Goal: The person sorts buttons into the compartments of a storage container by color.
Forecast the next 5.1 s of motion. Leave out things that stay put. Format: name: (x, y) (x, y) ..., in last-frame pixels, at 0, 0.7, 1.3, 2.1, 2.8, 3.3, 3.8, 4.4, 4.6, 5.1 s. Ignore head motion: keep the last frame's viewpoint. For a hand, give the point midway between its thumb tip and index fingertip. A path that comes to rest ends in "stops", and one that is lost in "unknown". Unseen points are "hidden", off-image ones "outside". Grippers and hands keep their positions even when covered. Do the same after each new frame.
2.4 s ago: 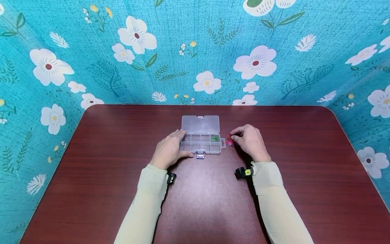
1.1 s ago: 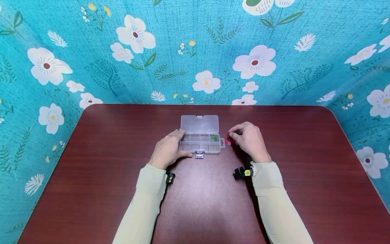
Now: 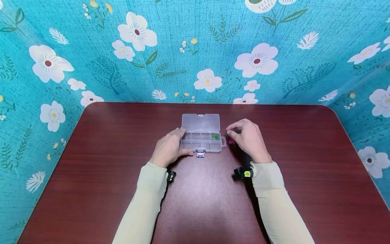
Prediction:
small black button: (227, 130) (222, 132) (217, 136) (214, 141) (212, 144) stops
right hand: (232, 131) (227, 133) (222, 137) (218, 141) (217, 144) (217, 145) (217, 145) (220, 139) (221, 137) (226, 133)

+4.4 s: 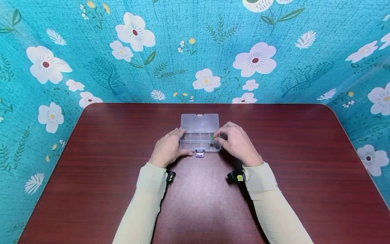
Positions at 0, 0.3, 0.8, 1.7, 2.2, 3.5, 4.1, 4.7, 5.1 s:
right hand: (219, 139) (220, 136) (225, 133) (230, 132) (232, 134) (233, 137) stops

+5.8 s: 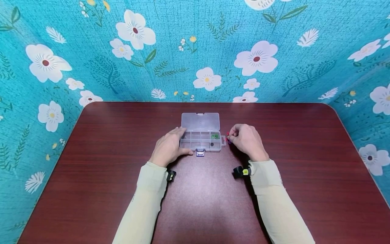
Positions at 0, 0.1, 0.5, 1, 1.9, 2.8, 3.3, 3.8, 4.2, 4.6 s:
small black button: (229, 137) (228, 136) (227, 136) (224, 136) (221, 138) (216, 143) (215, 145) stops
right hand: (235, 137) (235, 137) (233, 136) (231, 136) (225, 139) (220, 142) stops

